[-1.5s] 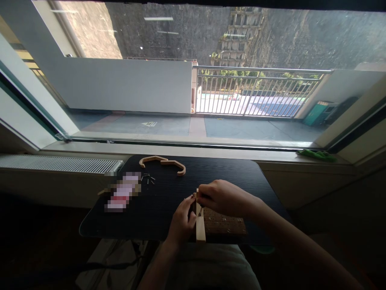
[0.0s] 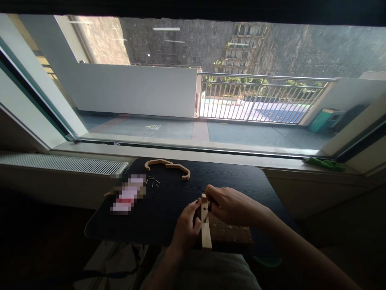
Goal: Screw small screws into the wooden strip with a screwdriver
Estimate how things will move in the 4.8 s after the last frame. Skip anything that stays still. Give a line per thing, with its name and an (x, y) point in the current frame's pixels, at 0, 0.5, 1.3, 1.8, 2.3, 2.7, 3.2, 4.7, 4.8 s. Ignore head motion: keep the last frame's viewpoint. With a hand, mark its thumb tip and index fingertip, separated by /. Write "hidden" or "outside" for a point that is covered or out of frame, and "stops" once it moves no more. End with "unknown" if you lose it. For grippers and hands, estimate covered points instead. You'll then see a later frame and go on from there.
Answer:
right hand: (213, 204)/(211, 204) (212, 204)/(211, 204) (209, 202)/(206, 201) (208, 203)/(205, 204) (206, 206)/(206, 208) (210, 207)/(205, 203) (207, 202)/(199, 198) (213, 199)/(202, 190) (213, 199)/(202, 190)

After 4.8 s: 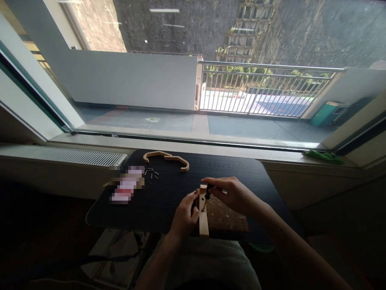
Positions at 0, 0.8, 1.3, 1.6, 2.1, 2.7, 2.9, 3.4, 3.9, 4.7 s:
right hand: (210, 190)/(199, 181) (212, 192)/(199, 179) (212, 201)/(198, 190) (211, 202)/(198, 191) (209, 201)/(197, 190) (211, 200)/(199, 187) (209, 201)/(198, 189) (210, 199)/(200, 187) (214, 199)/(203, 185) (209, 199)/(205, 187)

